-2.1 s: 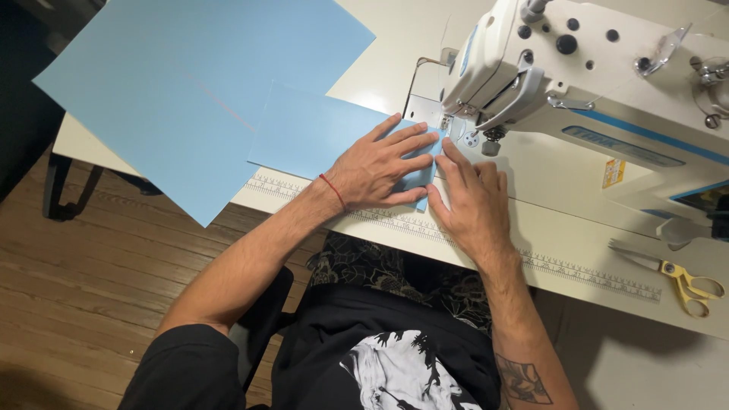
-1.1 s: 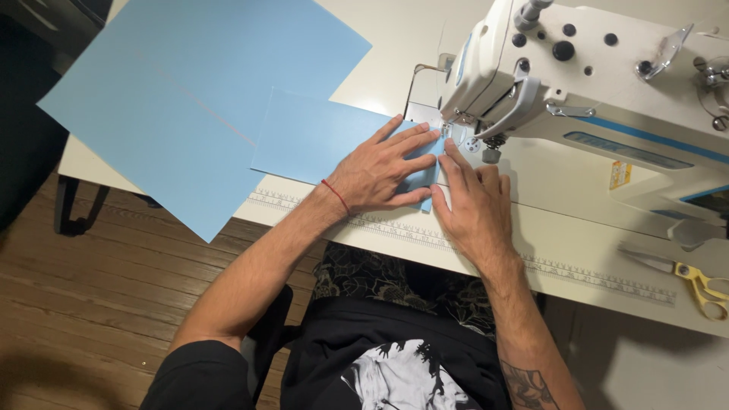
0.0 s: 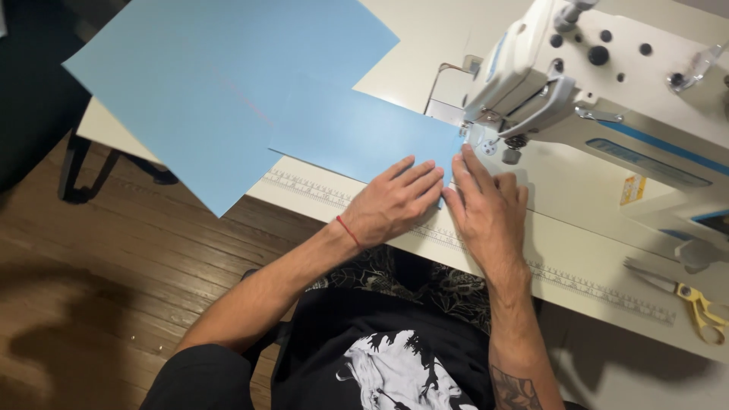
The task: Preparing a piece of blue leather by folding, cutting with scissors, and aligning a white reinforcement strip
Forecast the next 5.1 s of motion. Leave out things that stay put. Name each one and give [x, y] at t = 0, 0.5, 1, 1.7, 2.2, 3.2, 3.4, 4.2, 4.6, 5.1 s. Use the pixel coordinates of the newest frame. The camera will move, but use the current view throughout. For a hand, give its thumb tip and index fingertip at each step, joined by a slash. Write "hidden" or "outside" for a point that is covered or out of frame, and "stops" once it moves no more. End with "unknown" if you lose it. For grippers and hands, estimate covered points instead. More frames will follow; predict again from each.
left hand: [433, 203]/[447, 183] [421, 225]/[430, 202] [423, 224]/[424, 205] [390, 165]/[384, 96] [422, 207]/[447, 182] [446, 194]/[459, 160] [443, 195]/[456, 158] [442, 201]/[450, 173] stops
right hand: [445, 187]/[456, 160] [432, 224]/[434, 204] [434, 220]/[433, 203] [436, 227]/[434, 208] [430, 224]/[436, 206] [508, 142]/[504, 156] [511, 184]/[520, 168] [624, 254]/[649, 249] [621, 256]/[684, 253] [623, 262]/[672, 261]

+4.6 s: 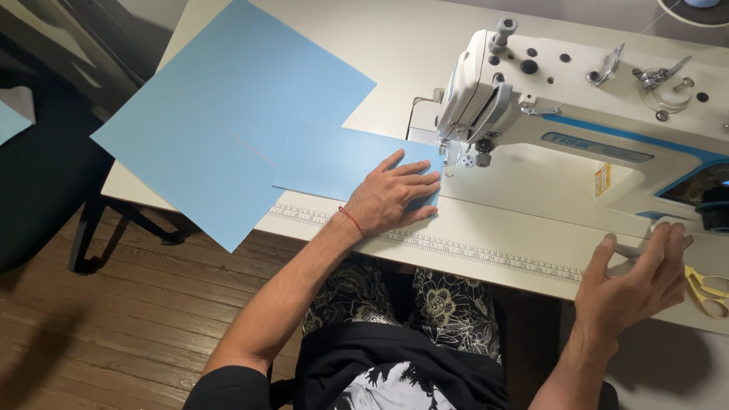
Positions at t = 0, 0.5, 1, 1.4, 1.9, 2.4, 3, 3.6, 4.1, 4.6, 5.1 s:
left hand: [438, 212]/[441, 184] [437, 210]/[441, 183] [426, 204]/[439, 192] [417, 217]/[432, 209] [431, 232]/[427, 209] [432, 226]/[425, 208] [428, 175]/[426, 152] [435, 176]/[448, 160] [433, 172]/[448, 170] [434, 172]/[442, 174] [424, 174]/[438, 178]
right hand: [611, 240]/[663, 226] [610, 242]/[653, 233] [428, 232]/[435, 206] [429, 234]/[435, 214] [430, 233]/[432, 211] [430, 231]/[433, 209] [430, 232]/[433, 209] [468, 179]/[460, 150] [466, 175]/[452, 149] [470, 173]/[461, 149] [468, 172]/[462, 150]

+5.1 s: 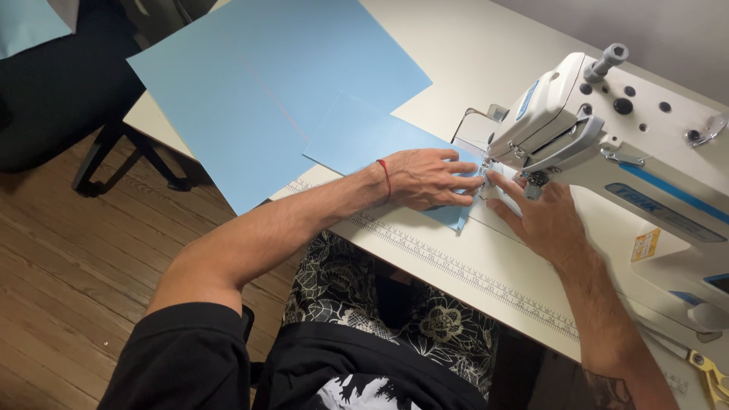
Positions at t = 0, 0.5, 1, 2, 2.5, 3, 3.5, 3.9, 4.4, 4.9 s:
small blue leather rectangle: [393, 161] [394, 159] [394, 161] [411, 157] [397, 158] [399, 157] [397, 156] [399, 157] [406, 142] [415, 126]
left hand: [449, 188]/[462, 196] [443, 188]/[463, 198] [446, 198]/[457, 205] [457, 225]/[467, 222] [467, 223]/[471, 172] [472, 224]/[473, 173] [465, 229]/[470, 205] [445, 236]/[463, 229] [449, 242]/[471, 215] [456, 232]/[477, 196]
right hand: [494, 199]/[494, 174] [492, 203]/[499, 181] [489, 203]/[496, 178] [500, 197]/[497, 173] [483, 200]/[491, 178] [485, 200]/[493, 177] [483, 210]/[482, 191] [469, 237]/[469, 217] [466, 239]/[471, 214] [467, 227]/[480, 199]

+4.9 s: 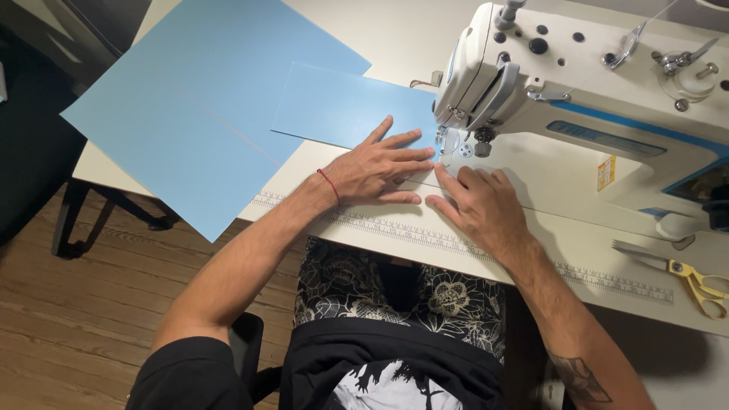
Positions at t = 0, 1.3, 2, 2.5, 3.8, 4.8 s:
small blue leather rectangle: [358, 113] [368, 77] [362, 88] [365, 93] [186, 172] [180, 200]
gold-handled scissors: [675, 268] [675, 268] [672, 274] [591, 282] [489, 230] [348, 181]
left hand: [422, 206]/[435, 166] [420, 173]/[435, 132] [425, 135]/[425, 130] [438, 88]/[423, 81] [275, 122]/[268, 111] [317, 132]/[316, 123]
right hand: [431, 198]/[438, 168] [612, 244]/[670, 225] [688, 299]/[700, 278] [628, 312]/[639, 271] [491, 251]/[485, 245] [354, 220]/[350, 226]

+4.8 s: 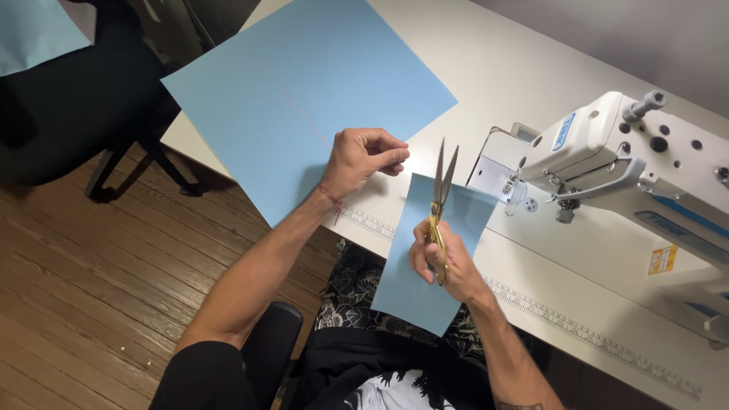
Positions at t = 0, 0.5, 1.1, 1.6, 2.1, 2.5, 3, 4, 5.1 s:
small blue leather rectangle: [433, 253] [433, 253] [433, 253] [433, 253] [433, 253] [493, 253] [270, 181] [316, 252] [314, 254]
large blue leather sheet: [310, 97] [310, 97] [310, 97] [310, 97] [310, 97] [310, 97] [321, 99] [355, 158] [378, 161]
gold-handled scissors: [436, 213] [401, 236] [405, 197] [427, 240] [439, 251] [474, 265] [614, 265] [606, 270] [606, 270]
left hand: [407, 156]/[407, 147] [415, 144]/[412, 144] [400, 142]/[406, 131] [494, 15]/[484, 18] [506, 57]/[473, 68] [438, 220]/[422, 204] [269, 134]/[267, 107] [336, 225]/[336, 214] [311, 216]/[306, 203]
right hand: [430, 249]/[414, 250] [427, 250]/[400, 279] [407, 211]/[391, 228] [423, 277]/[431, 279] [429, 293]/[437, 287] [483, 304]/[474, 277] [615, 309]/[626, 277] [418, 230]/[436, 201] [390, 202]/[357, 174]

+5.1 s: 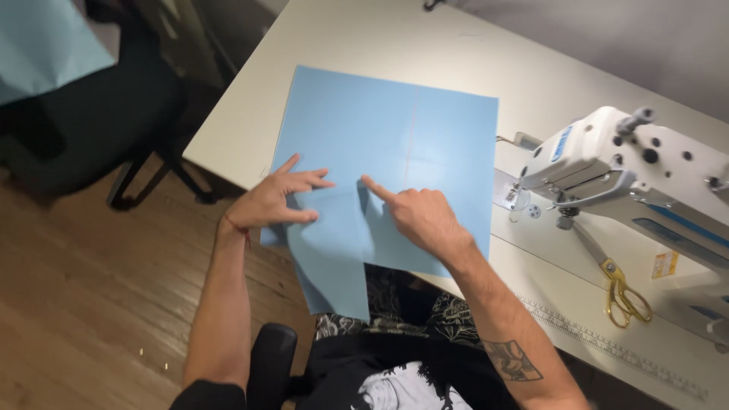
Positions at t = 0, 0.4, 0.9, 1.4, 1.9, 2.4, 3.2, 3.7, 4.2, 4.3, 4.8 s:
small blue leather rectangle: [330, 251] [331, 252] [334, 255] [330, 262] [319, 263] [315, 262] [316, 258] [319, 261] [332, 263] [333, 265] [330, 247]
left hand: [322, 219]/[317, 207] [322, 224]/[312, 216] [327, 227]/[313, 215] [338, 224]/[342, 216] [317, 225]/[319, 205] [316, 229]/[311, 215] [315, 229]/[308, 218] [322, 226]/[331, 198] [345, 232]/[349, 200] [341, 244]/[346, 213] [321, 248]/[313, 232]
right hand: [397, 206]/[365, 179] [426, 211]/[412, 181] [425, 210]/[412, 180] [342, 188]/[307, 155] [444, 199]/[445, 176] [401, 206]/[388, 175] [403, 204]/[391, 174] [309, 209]/[268, 153] [346, 328]/[318, 283] [410, 266]/[404, 217] [407, 211]/[398, 175]

